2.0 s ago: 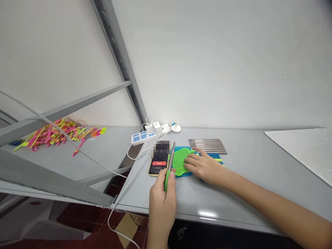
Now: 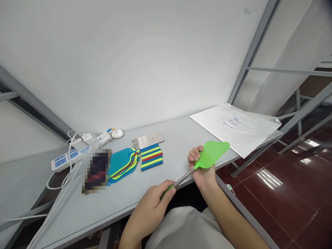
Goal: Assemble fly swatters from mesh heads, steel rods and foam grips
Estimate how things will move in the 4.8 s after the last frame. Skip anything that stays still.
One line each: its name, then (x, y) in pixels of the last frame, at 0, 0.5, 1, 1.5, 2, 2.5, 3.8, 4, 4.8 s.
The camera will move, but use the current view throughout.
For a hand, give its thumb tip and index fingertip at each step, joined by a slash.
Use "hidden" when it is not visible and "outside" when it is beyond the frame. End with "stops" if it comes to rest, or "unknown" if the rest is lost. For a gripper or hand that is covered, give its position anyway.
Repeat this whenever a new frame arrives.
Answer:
green mesh swatter head: (212, 154) (192, 143) (190, 146) (193, 145) (199, 161) (204, 162) (237, 139) (248, 134) (266, 148)
steel rod with green foam grip: (173, 186) (161, 182) (158, 183) (162, 182) (152, 176) (138, 185) (146, 166) (145, 167) (162, 169)
left hand: (175, 187)/(178, 197) (163, 184)/(169, 186) (160, 185)/(166, 186) (168, 181)/(173, 182) (133, 203)/(147, 173) (148, 182)/(152, 177) (113, 177)/(122, 176) (94, 181)/(108, 178) (119, 176)/(134, 173)
right hand: (200, 151)/(203, 153) (187, 152)/(189, 149) (181, 158)/(183, 165) (179, 160)/(181, 165) (177, 163)/(175, 175) (178, 163)/(181, 175) (193, 146)/(197, 161) (207, 139)/(211, 152) (181, 158)/(183, 175)

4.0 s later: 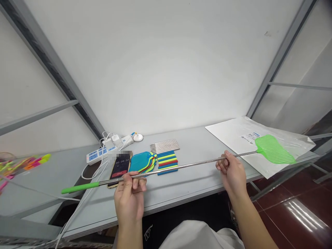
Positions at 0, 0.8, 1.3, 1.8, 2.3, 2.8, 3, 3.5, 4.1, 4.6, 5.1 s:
green mesh swatter head: (274, 150) (294, 166) (293, 151) (300, 152) (288, 149) (285, 137) (296, 143) (273, 143) (268, 148) (250, 154) (311, 153)
steel rod with green foam grip: (167, 169) (181, 174) (187, 171) (204, 170) (204, 171) (204, 170) (201, 170) (159, 172) (163, 177) (175, 174) (200, 176)
left hand: (128, 174)/(135, 174) (146, 173)/(156, 173) (138, 177)/(153, 174) (151, 176)/(163, 179) (158, 181)/(161, 181) (160, 181)/(162, 181) (158, 178)/(160, 178) (109, 179)/(115, 183) (108, 186)/(123, 185) (151, 175)/(166, 173) (169, 175)/(186, 171)
right hand: (227, 151)/(230, 164) (200, 166)/(201, 183) (222, 157)/(221, 175) (234, 156)/(231, 172) (239, 155)/(236, 169) (226, 155)/(228, 168) (213, 161)/(213, 173) (224, 152)/(218, 153) (237, 150)/(227, 150) (212, 160)/(197, 159) (224, 166)/(207, 163)

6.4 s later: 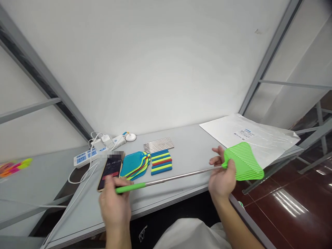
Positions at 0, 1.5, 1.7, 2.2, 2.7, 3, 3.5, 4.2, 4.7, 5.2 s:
green mesh swatter head: (243, 162) (193, 131) (191, 134) stops
steel rod with green foam grip: (171, 178) (203, 150) (201, 148) (200, 149) (195, 148) stops
telescopic steel rod: (157, 140) (157, 140) (157, 140) (157, 140) (157, 140) (156, 143) (156, 142) (173, 131) (204, 144) (199, 143)
left hand: (114, 175)/(127, 187) (164, 173)/(168, 173) (159, 173)/(162, 173) (162, 174)/(165, 174) (163, 177)/(165, 174) (162, 179)/(164, 176) (167, 180)/(163, 179) (161, 183)/(161, 174) (153, 181)/(153, 175) (155, 180)/(155, 181)
right hand: (231, 160)/(218, 148) (204, 154)/(204, 148) (203, 151)/(202, 146) (201, 150)/(204, 146) (167, 146)/(165, 148) (154, 139)/(155, 141) (152, 143)/(154, 143) (172, 133)/(172, 134) (220, 127)/(213, 145) (217, 127)/(210, 145)

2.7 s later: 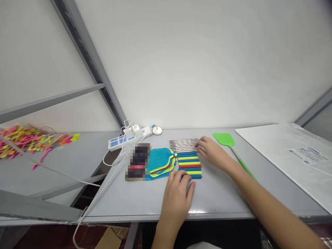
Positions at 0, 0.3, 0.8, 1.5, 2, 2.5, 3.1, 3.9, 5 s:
telescopic steel rod: (184, 140) (182, 140) (183, 139) (215, 133) (270, 162) (263, 161) (250, 182) (245, 187) (242, 185)
blue foam grip: (193, 176) (193, 176) (193, 176) (193, 176) (190, 177) (191, 180) (198, 195) (206, 184) (210, 192)
left hand: (193, 184)/(195, 181) (191, 185)/(193, 183) (195, 187)/(190, 185) (190, 190)/(191, 180) (181, 184)/(180, 177) (183, 185)/(182, 185) (194, 191)/(194, 192) (207, 187)/(210, 183) (212, 196)/(215, 187)
right hand: (198, 147)/(195, 149) (181, 136)/(182, 138) (179, 140)/(180, 140) (212, 135)/(212, 137) (310, 144)/(289, 168) (310, 145)/(285, 167) (294, 178)/(261, 185) (253, 179)/(234, 177) (249, 173)/(238, 183)

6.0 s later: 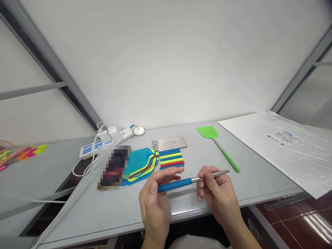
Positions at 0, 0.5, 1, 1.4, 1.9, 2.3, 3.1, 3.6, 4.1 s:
telescopic steel rod: (200, 178) (209, 175) (210, 178) (186, 188) (151, 196) (145, 186) (107, 171) (90, 177) (123, 173)
blue foam grip: (174, 185) (185, 182) (185, 183) (158, 187) (119, 202) (120, 193) (105, 191) (97, 199) (120, 195)
blue mesh swatter head: (139, 160) (139, 160) (139, 160) (139, 160) (139, 160) (139, 160) (139, 160) (136, 167) (163, 150)
left hand: (155, 178)/(175, 173) (170, 177)/(164, 161) (165, 187)/(174, 179) (133, 186)/(147, 180) (94, 206)/(111, 198) (93, 198)/(107, 193) (112, 182)/(119, 179) (97, 188)/(106, 186) (124, 186)/(130, 182)
right hand: (207, 172)/(201, 177) (213, 167)/(208, 171) (215, 172)/(212, 171) (190, 192)/(194, 188) (156, 199)/(152, 201) (151, 187)/(150, 191) (120, 164)/(112, 134) (129, 185)/(125, 152) (156, 168)/(150, 132)

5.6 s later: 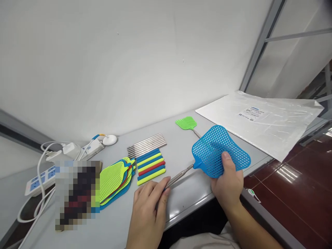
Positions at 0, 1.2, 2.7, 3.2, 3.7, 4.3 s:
telescopic steel rod: (175, 178) (174, 186) (155, 195) (133, 198) (155, 188) (153, 185)
blue foam grip: hidden hidden (101, 232) outside outside outside
blue mesh swatter head: (220, 151) (215, 150) (214, 157) (237, 138) (248, 138) (267, 123)
left hand: (168, 192)/(171, 179) (165, 201)/(169, 186) (151, 191)/(151, 216) (63, 225)/outside (111, 199)/(124, 221) (113, 192)/(114, 217)
right hand: (224, 152)/(221, 146) (197, 163)/(200, 176) (188, 169)/(184, 172) (216, 148)/(214, 151) (211, 152)/(207, 158) (210, 148)/(207, 154)

